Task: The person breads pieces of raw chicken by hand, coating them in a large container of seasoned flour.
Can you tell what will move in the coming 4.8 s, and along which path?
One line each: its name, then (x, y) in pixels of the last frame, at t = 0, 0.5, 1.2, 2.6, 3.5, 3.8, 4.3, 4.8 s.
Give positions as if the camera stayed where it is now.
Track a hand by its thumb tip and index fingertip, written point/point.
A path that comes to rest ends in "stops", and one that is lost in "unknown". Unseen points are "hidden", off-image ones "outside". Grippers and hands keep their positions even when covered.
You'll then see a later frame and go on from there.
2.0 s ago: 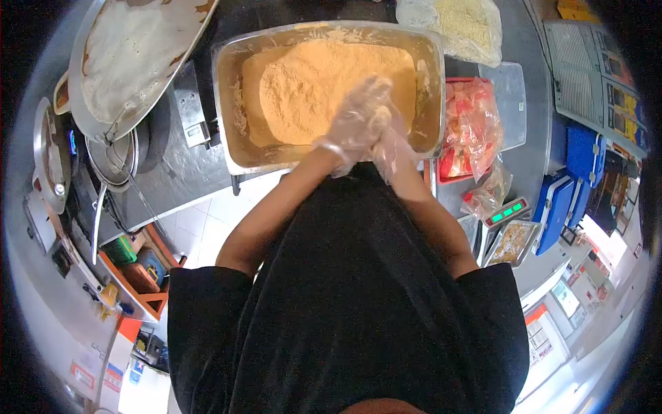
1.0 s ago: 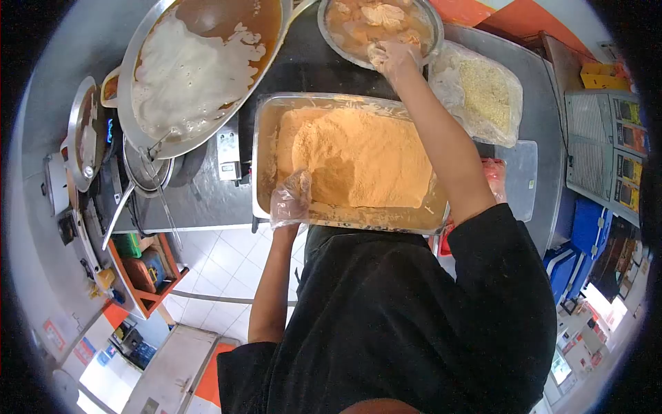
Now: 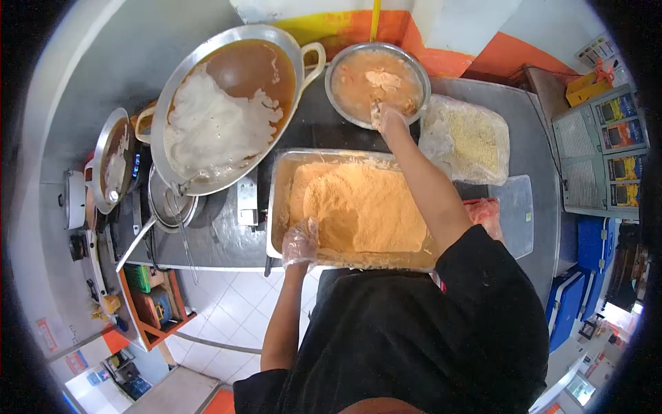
wire mesh skimmer: (378, 98) (386, 105) (385, 104) (390, 112) (401, 111) (407, 101) (417, 174) (395, 196)
scoopful of raw chicken pieces: (383, 80) (384, 86) (385, 83) (380, 91) (378, 63) (399, 55) (405, 127) (362, 211)
right hand: (374, 113)/(377, 114) (389, 111)/(388, 110) (386, 107)/(384, 107) (403, 123)/(396, 127) (411, 125)/(403, 128) (421, 117)/(410, 119) (429, 193)/(418, 191) (414, 250)/(414, 234)

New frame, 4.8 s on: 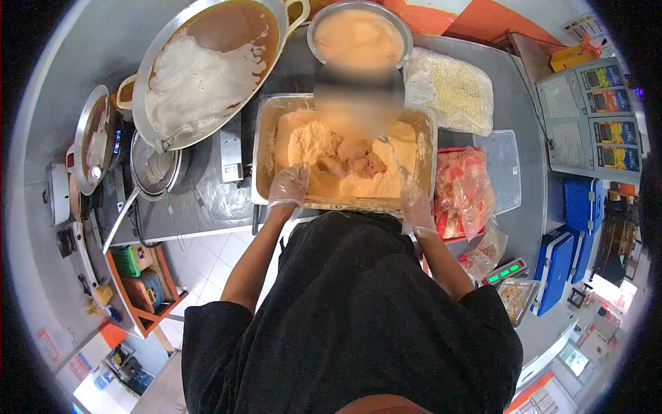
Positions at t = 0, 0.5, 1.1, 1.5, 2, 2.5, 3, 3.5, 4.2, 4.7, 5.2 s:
wire mesh skimmer: (382, 137) (393, 84) (383, 33) (388, 56) (367, 50) (354, 48) (356, 45) (376, 52) (393, 19) (389, 35) (380, 70)
scoopful of raw chicken pieces: hidden hidden hidden (373, 58) (352, 42) (343, 29) (353, 26) (365, 30) outside (378, 7) (372, 57)
left hand: (308, 170)/(303, 173) (302, 172)/(296, 172) (302, 168)/(297, 173) (301, 169)/(294, 174) (301, 174)/(294, 167) (303, 166)/(295, 172) (294, 179)/(292, 168) (301, 170)/(292, 173) (300, 179)/(299, 173) (308, 166)/(299, 171) (308, 168)/(297, 174)
right hand: (404, 191)/(403, 175) (412, 130)/(410, 122) (414, 50)/(416, 54) (419, 63)/(424, 67) (374, 65)/(378, 70) (356, 56)/(356, 62) (357, 58)/(356, 63) (387, 71)/(380, 77) (401, 55)/(393, 58) (400, 69)/(391, 72) (388, 86)/(380, 89)

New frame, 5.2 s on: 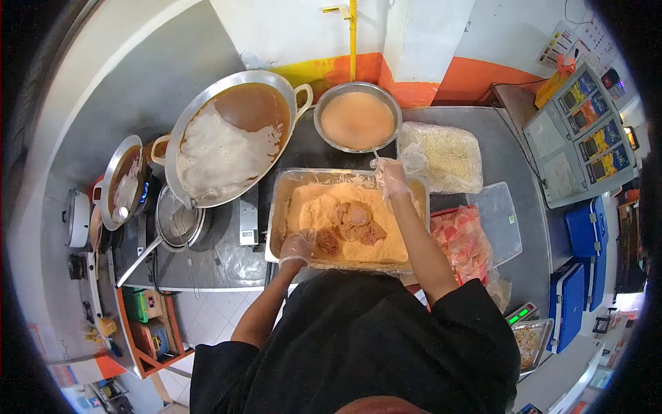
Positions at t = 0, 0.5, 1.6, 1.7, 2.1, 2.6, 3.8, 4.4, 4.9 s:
wire mesh skimmer: (371, 147) (387, 200) (375, 106) (378, 107) (359, 125) (346, 136) (358, 130) (362, 136) (379, 109)
scoopful of raw chicken pieces: (366, 137) (364, 181) (354, 205) stops
scoopful of raw chicken pieces: hidden hidden hidden hidden hidden (335, 123) (352, 112) (360, 115) (374, 81)
right hand: (379, 160)/(373, 163) (406, 238)/(405, 227) (389, 117)/(393, 121) (391, 123)/(393, 124) (366, 136)/(369, 142) (361, 137)/(359, 143) (367, 149)/(360, 152) (373, 154)/(367, 153) (385, 142)/(379, 142)

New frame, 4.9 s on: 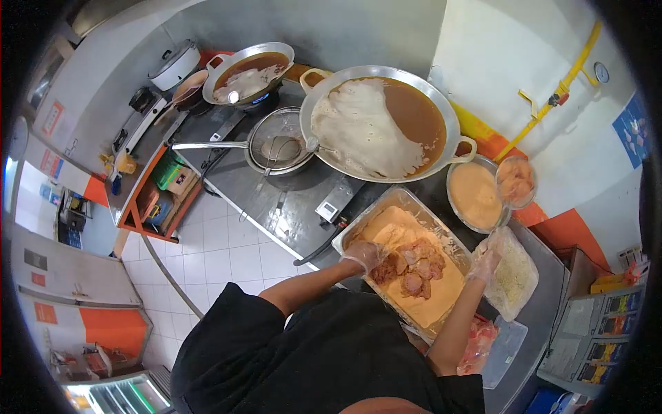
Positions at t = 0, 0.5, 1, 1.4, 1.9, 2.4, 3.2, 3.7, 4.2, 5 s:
wire mesh skimmer: (509, 209) (487, 239) (485, 235) (500, 195) (478, 217) (466, 200) (468, 194) (489, 205) (482, 217) (515, 195)
scoopful of raw chicken pieces: (515, 180) (494, 211) (423, 266) stops
scoopful of raw chicken pieces: hidden hidden hidden hidden hidden (462, 181) (469, 178) (490, 183) (483, 193) (518, 163)
right hand: (494, 236)/(489, 231) (470, 282)/(470, 276) (471, 279)/(478, 271) (509, 218)/(509, 220) (491, 235)/(486, 236) (466, 219)/(463, 222) (462, 208)/(456, 210) (485, 225)/(480, 225) (476, 239)/(470, 238) (504, 226)/(500, 224)

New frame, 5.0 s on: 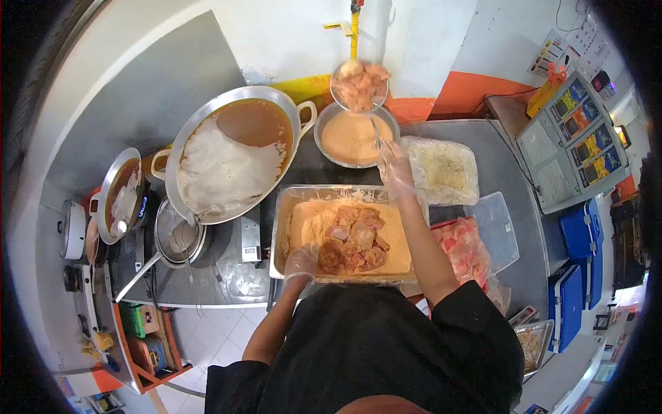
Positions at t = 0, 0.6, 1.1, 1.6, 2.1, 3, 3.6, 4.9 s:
wire mesh skimmer: (369, 114) (368, 139) (371, 161) (389, 214) (381, 204) (358, 154) (352, 132) (367, 159)
scoopful of raw chicken pieces: (360, 84) (361, 111) (365, 138) (368, 204) (359, 228) stops
small scoopful of raw chicken: hidden hidden hidden hidden hidden hidden (342, 109) (357, 138)
right hand: (382, 146)/(377, 148) (378, 166)/(371, 169) (378, 180)/(373, 184) (412, 258)/(412, 243) (408, 244)/(406, 233) (373, 160)/(371, 167) (364, 146)/(359, 149) (380, 188)/(379, 188)

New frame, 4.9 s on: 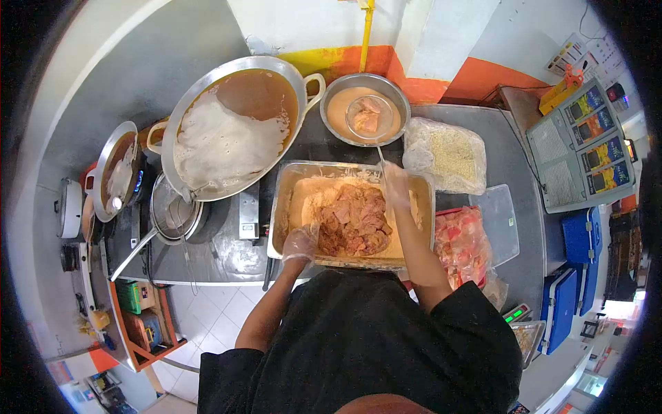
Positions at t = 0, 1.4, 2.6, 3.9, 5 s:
wire mesh skimmer: (375, 139) (376, 91) (376, 141) stops
small scoopful of raw chicken: (366, 116) (357, 201) hidden hidden hidden
left hand: (316, 228)/(309, 233) (314, 226)/(307, 235) (308, 220)/(299, 228) (352, 198)/(343, 194) (343, 236)/(339, 230)
right hand: (387, 169)/(386, 170) (394, 107)/(394, 106) (415, 191)/(405, 192) (372, 197)/(372, 190) (382, 240)/(386, 227)

